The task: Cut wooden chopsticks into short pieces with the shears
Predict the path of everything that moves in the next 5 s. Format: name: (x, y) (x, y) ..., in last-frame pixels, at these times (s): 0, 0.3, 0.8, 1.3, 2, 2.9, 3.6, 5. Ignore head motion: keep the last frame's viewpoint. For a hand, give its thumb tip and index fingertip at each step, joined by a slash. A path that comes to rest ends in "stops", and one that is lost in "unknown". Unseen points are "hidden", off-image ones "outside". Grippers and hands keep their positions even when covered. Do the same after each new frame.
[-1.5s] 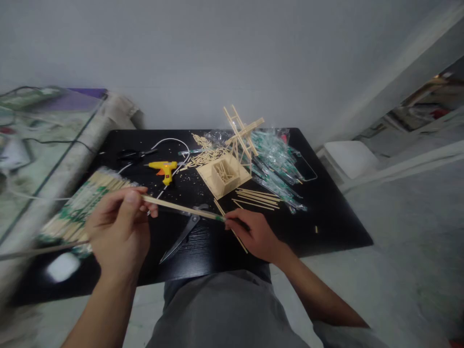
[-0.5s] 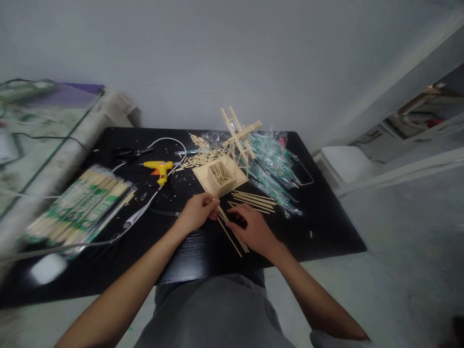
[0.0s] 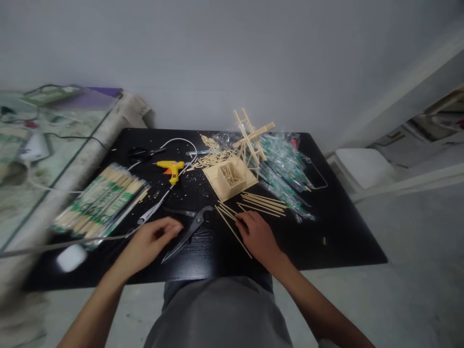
black shears: (190, 226) (190, 226) (190, 226) (190, 226) (196, 222) (197, 210) (202, 208) (209, 215)
pair of wooden chopsticks: (233, 223) (226, 216) (235, 211) (227, 211) stops
clear and green chopstick wrapper: hidden hidden hidden hidden (233, 244) (234, 241) (230, 215) (232, 224)
wooden chopstick: hidden hidden hidden hidden (234, 242) (235, 239) (230, 214) (232, 223)
wooden chopstick: hidden hidden hidden hidden (232, 242) (233, 239) (230, 216) (232, 225)
left hand: (182, 227)/(180, 233) (124, 225)/(120, 229) (122, 215)/(117, 221) unknown
right hand: (238, 223)/(233, 219) (231, 228)/(228, 223) (245, 216)/(240, 216) (228, 232)/(226, 233) (236, 211)/(244, 194) (238, 208)/(238, 195) (247, 208)/(234, 204) (246, 214)/(255, 206)

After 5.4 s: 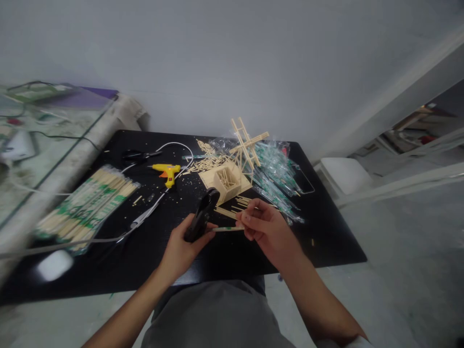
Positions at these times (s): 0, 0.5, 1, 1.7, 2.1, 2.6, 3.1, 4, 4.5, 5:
black shears: (202, 215) (205, 213) (206, 214) (198, 220) (200, 219) (199, 219) (204, 221) (203, 219) (190, 211) (188, 211)
clear and green chopstick wrapper: (228, 229) (220, 230) (236, 232) (250, 235) (248, 249) (245, 241) (247, 242) (247, 243) (240, 245) (219, 217)
wooden chopstick: (228, 228) (221, 229) (237, 231) (251, 235) (248, 248) (246, 241) (248, 242) (248, 243) (241, 245) (223, 218)
wooden chopstick: (228, 230) (220, 229) (235, 231) (249, 235) (247, 249) (244, 242) (247, 243) (246, 244) (239, 246) (222, 220)
left hand: (215, 231)/(211, 226) (223, 239)/(215, 236) (215, 230)/(211, 233) (197, 229)/(189, 225) (198, 229)/(187, 221) (197, 231)/(186, 221) (203, 232)/(190, 228) (201, 231)/(184, 232) (190, 221)/(175, 212) (192, 223)/(177, 203)
right hand: (241, 216)/(250, 210) (234, 216)/(230, 205) (230, 213)/(234, 209) (232, 213)/(230, 200) (235, 215)/(228, 199) (235, 219)/(228, 203) (236, 220)/(226, 202) (235, 218)/(222, 202) (229, 224)/(225, 206) (223, 224)/(225, 212)

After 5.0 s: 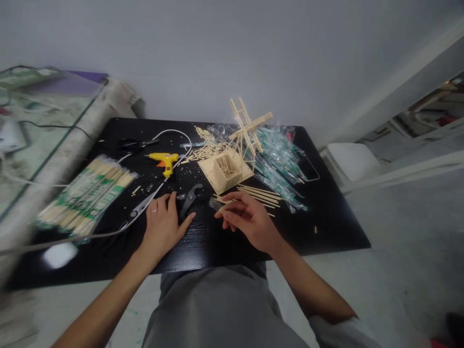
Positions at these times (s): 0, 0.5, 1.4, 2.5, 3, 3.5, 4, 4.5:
black shears: (187, 201) (184, 194) (184, 194) (184, 194) (184, 194) (184, 194) (186, 202) (183, 189)
clear and green chopstick wrapper: (218, 206) (216, 226) (220, 216) (231, 211) (270, 178) hidden hidden hidden
wooden chopstick: (222, 208) (216, 226) (220, 216) (180, 196) (235, 217) (229, 216) (226, 210) (277, 208)
wooden chopstick: (221, 210) (215, 226) (220, 217) (182, 196) (234, 209) (223, 212) stops
left hand: (192, 212)/(176, 192) (205, 222)/(210, 222) (217, 222)/(223, 210) (149, 182)/(155, 185) (215, 204)/(213, 207) (211, 210)/(211, 206) (188, 222)/(176, 193) (177, 201)/(171, 192)
right hand: (222, 214)/(224, 201) (218, 228)/(219, 214) (216, 223)/(221, 205) (245, 212)/(245, 223) (271, 184)/(271, 176) (239, 220)/(235, 222) (241, 219)/(237, 215) (266, 201)/(259, 204)

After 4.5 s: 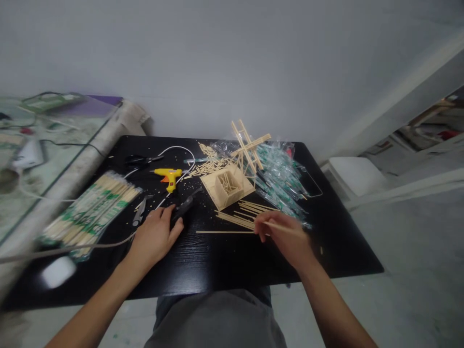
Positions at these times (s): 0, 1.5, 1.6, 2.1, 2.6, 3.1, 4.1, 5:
black shears: (185, 206) (226, 154) (227, 155) (229, 155) (229, 157) stops
wooden chopstick: (279, 227) (254, 154) (255, 156) (249, 156) (249, 157) (249, 157) (252, 157) (248, 163)
left hand: (179, 217)/(174, 207) (205, 174)/(206, 165) (206, 175)/(206, 166) (210, 175)/(206, 172) (207, 177)/(204, 174) (206, 177)/(205, 173) (202, 179)/(203, 176) (204, 180)/(204, 178)
right hand: (268, 220)/(260, 223) (250, 154)/(249, 157) (250, 154)/(249, 158) (250, 152)/(248, 157) (249, 152)/(247, 158) (250, 152)/(249, 163) (251, 151)/(247, 165) (250, 152)/(248, 171)

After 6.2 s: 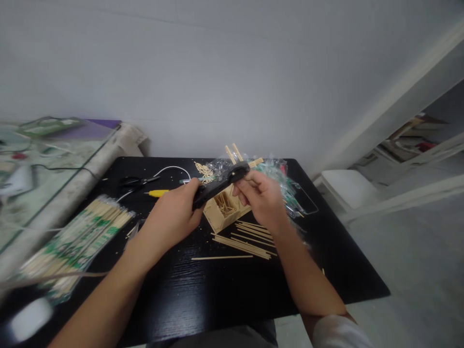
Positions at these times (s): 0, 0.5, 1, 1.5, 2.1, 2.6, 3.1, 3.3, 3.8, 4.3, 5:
black shears: (220, 185) (220, 185) (220, 184) (206, 172) (205, 179) (200, 180) (196, 174) (205, 168) (187, 153) (201, 164) (230, 187)
wooden chopstick: (238, 185) (238, 185) (238, 183) (234, 180) (235, 173) (235, 175) (238, 174) (236, 215) (239, 199) (206, 202) (223, 234)
left hand: (201, 201)/(200, 197) (197, 203)/(199, 199) (200, 202)/(199, 201) (214, 190)/(205, 202) (205, 181)/(221, 188) (201, 178)/(209, 186) (205, 178)/(204, 188) (220, 192)/(208, 202) (211, 193)/(205, 188) (200, 195)/(198, 196) (211, 213)/(212, 212)
right hand: (236, 179)/(239, 190) (236, 178)/(239, 192) (237, 178)/(240, 193) (237, 178)/(230, 180) (241, 176)/(235, 169) (238, 178)/(232, 171) (241, 175)/(234, 167) (251, 173)/(252, 169) (267, 209)/(274, 215) (253, 238)/(249, 238) (224, 246)/(226, 244)

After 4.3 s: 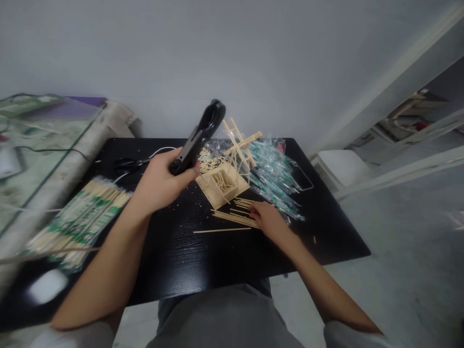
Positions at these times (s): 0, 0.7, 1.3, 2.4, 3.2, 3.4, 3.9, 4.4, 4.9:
black shears: (198, 137) (228, 161) (195, 190) (186, 193) (189, 197) (196, 203) (186, 211) (194, 213) (195, 212)
wooden chopstick: (205, 177) (223, 207) (210, 211) (208, 214) stops
left hand: (199, 170)/(196, 171) (210, 186)/(212, 186) (211, 206)/(204, 201) (208, 210)/(201, 208) (210, 212)/(202, 209) (202, 218)/(198, 209) (174, 223)/(170, 202) (173, 226)/(177, 207) (169, 226)/(175, 213)
right hand: (251, 214)/(247, 213) (224, 218)/(226, 217) (207, 218)/(205, 219) (207, 222)/(205, 226) (206, 217)/(202, 217) stops

